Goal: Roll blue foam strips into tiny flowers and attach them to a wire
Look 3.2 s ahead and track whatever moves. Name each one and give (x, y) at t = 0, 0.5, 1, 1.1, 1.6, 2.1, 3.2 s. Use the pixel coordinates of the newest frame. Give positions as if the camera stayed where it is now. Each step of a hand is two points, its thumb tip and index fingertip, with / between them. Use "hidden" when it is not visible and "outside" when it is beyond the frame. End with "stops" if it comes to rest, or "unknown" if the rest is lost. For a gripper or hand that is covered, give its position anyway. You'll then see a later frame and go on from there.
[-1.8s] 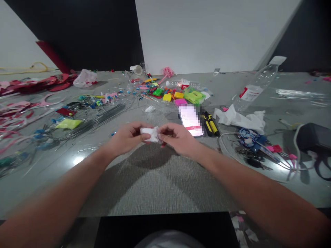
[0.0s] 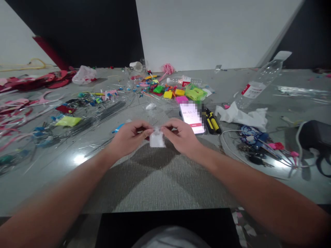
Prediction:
white foam clay packet: (157, 139) (157, 142) (156, 141) (157, 143) (155, 139) (147, 127) (139, 108)
left hand: (153, 131)/(154, 133) (154, 134)/(153, 135) (152, 132)/(152, 132) (154, 134)/(153, 134) (152, 133)/(152, 134) (141, 120)/(139, 122) (148, 139)/(151, 132)
right hand: (162, 129)/(162, 132) (158, 134)/(161, 135) (159, 132)/(161, 133) (158, 135)/(160, 135) (158, 134)/(161, 134) (158, 132)/(163, 136) (159, 142)/(158, 136)

